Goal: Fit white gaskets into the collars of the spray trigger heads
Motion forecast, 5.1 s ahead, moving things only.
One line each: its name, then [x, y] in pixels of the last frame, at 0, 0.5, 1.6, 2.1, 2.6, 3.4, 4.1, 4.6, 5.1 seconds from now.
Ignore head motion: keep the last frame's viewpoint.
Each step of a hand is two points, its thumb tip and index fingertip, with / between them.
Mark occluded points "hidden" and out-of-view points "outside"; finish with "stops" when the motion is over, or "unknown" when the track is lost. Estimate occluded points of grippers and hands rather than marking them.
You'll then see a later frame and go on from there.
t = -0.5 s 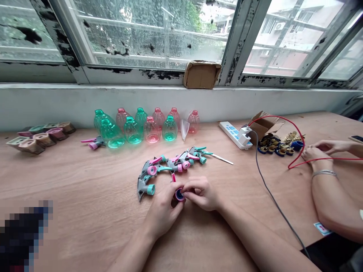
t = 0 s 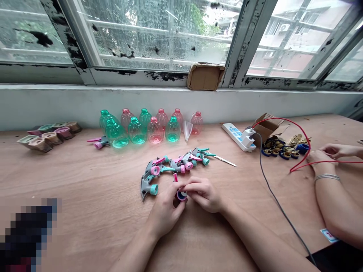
left hand: [183, 199]/[188, 186] [183, 200]/[189, 186] [183, 198]/[186, 186] [184, 199]/[186, 186] [183, 199]/[186, 186] [183, 200]/[190, 188] [182, 200]/[191, 188] [183, 196]/[190, 187] [162, 186]/[173, 183]
right hand: [189, 193]/[180, 193] [186, 197]/[182, 198] [185, 197]/[182, 196] [186, 203]/[183, 198] [186, 199]/[184, 196] [186, 195]/[185, 198] [186, 194]/[187, 198] [186, 191]/[186, 192] [194, 177]/[191, 186]

